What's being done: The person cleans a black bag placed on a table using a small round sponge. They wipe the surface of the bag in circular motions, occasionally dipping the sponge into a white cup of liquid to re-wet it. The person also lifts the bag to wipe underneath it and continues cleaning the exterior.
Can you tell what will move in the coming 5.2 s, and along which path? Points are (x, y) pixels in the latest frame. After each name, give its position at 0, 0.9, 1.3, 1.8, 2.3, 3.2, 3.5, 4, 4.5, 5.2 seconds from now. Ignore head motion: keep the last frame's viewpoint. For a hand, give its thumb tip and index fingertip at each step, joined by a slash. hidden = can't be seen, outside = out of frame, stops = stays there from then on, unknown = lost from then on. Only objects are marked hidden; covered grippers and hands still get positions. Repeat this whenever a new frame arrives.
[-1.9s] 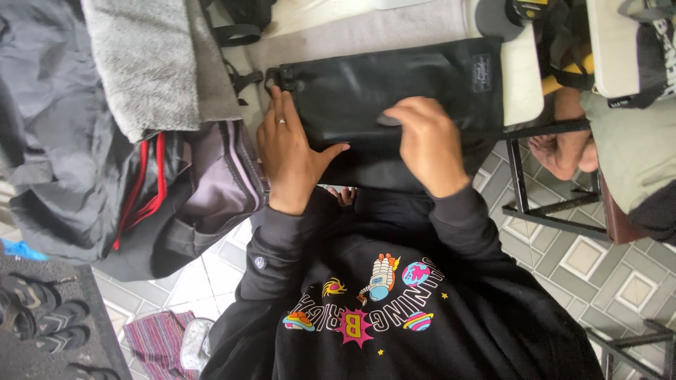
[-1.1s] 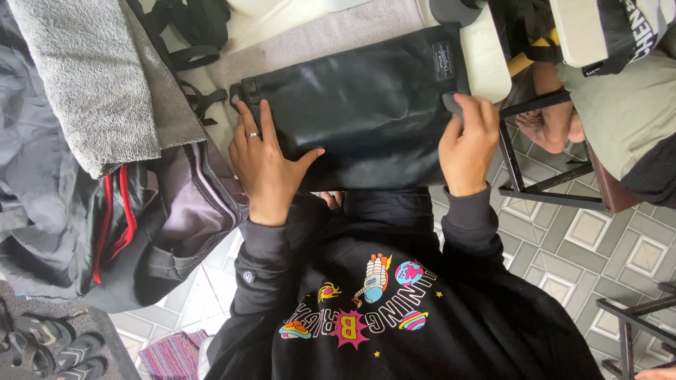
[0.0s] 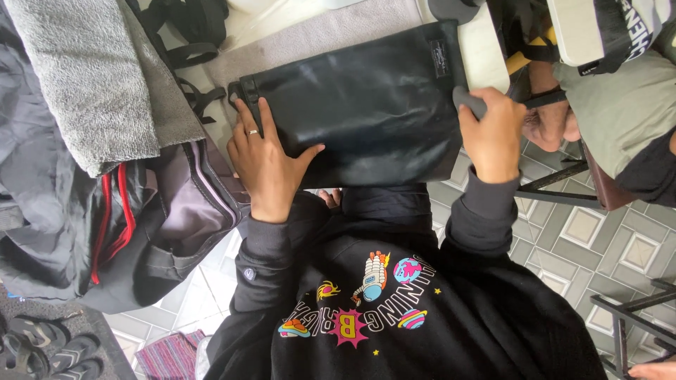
small round dark gray sponge: (469, 101) (350, 73) (427, 42) (317, 91) (410, 61) (452, 93) (446, 90) (365, 114) (397, 99) (286, 133)
left hand: (322, 147)/(259, 101) (323, 144)/(261, 97) (323, 144)/(261, 98) (321, 145)/(260, 99) (321, 150)/(261, 99) (320, 153)/(260, 100) (320, 153)/(260, 101) (320, 157)/(258, 101) (321, 159)/(259, 101) (310, 162)/(256, 100)
right hand: (466, 103)/(467, 94) (372, 70)/(349, 70) (448, 51)/(425, 37) (338, 85)/(317, 87) (421, 62)/(406, 57) (467, 94)/(448, 87) (453, 105)/(446, 84) (385, 115)/(368, 107) (410, 111)/(398, 94) (298, 137)/(279, 126)

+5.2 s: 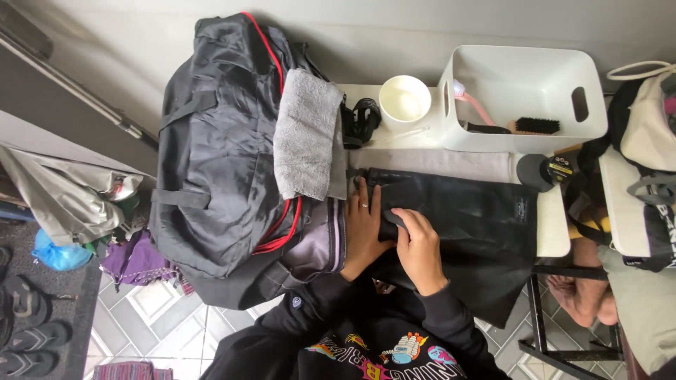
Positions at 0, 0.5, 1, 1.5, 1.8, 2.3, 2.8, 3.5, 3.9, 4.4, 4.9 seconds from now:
small round dark gray sponge: (394, 216) (391, 217) (394, 218) (393, 214) (392, 215) (391, 215) (389, 195) (386, 180) (407, 238) (401, 184) (446, 246)
left hand: (391, 245)/(378, 185) (389, 237)/(378, 184) (394, 243)/(382, 189) (393, 247)/(386, 214) (384, 263)/(376, 261) (379, 264)/(355, 255) (388, 232)/(379, 213) (370, 224)/(373, 201) stops
right hand: (402, 223)/(391, 210) (401, 222)/(390, 210) (403, 223)/(393, 216) (404, 220)/(393, 210) (401, 221)/(391, 211) (399, 218)/(389, 210) (399, 198)/(388, 189) (393, 181)/(383, 177) (422, 234)/(405, 234) (415, 191)/(404, 180) (461, 246)/(442, 241)

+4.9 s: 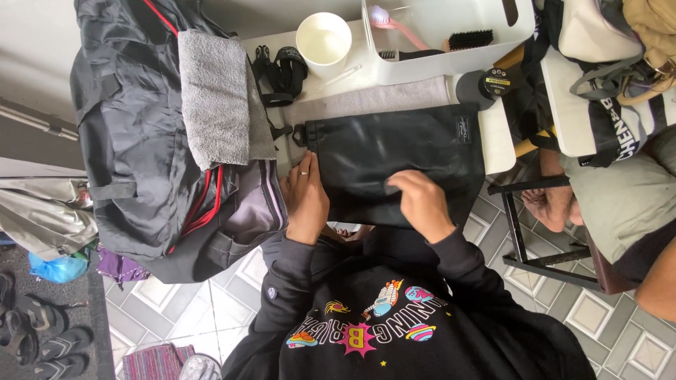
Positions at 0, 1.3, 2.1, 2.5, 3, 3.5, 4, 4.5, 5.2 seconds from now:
small round dark gray sponge: (392, 187) (376, 121) (467, 168) (440, 151) (465, 99) (477, 96) (455, 104) (466, 99) (375, 185)
left hand: (313, 179)/(312, 155) (337, 173)/(313, 154) stops
right hand: (405, 183)/(387, 183) (389, 130)/(375, 116) (479, 173)/(467, 163) (452, 155)/(443, 146) (478, 109)/(471, 91) (483, 111)/(464, 94) (473, 113)/(451, 104) (465, 102)/(467, 86) (390, 186)/(374, 177)

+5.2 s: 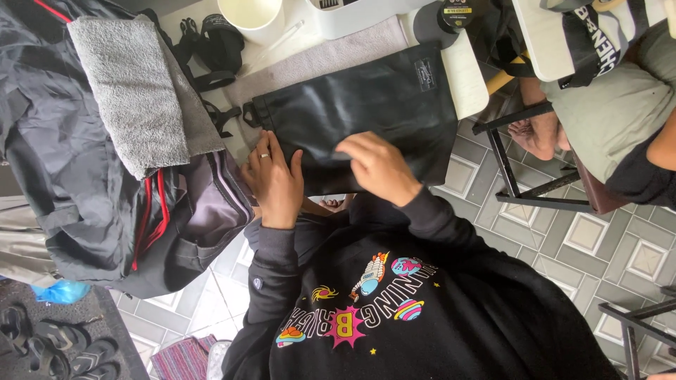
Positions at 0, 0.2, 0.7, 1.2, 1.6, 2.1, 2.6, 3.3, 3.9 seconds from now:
small round dark gray sponge: (341, 155) (400, 130) (329, 155) (437, 131) (314, 168) (427, 124) (300, 150) (293, 149) (280, 112)
left hand: (300, 149)/(269, 135) (300, 149)/(268, 135) (296, 149)/(268, 134) (291, 152)/(267, 136) (282, 154)/(266, 136) (280, 155)/(267, 137) (274, 160)/(268, 137) (268, 165)/(267, 135) (268, 165)/(265, 134)
right hand: (358, 154)/(338, 147) (415, 134)/(399, 123) (347, 155)/(329, 146) (450, 133)/(435, 123) (331, 162)/(312, 159) (438, 127)/(423, 119) (317, 151)/(296, 141) (308, 146)/(290, 145) (288, 111)/(276, 108)

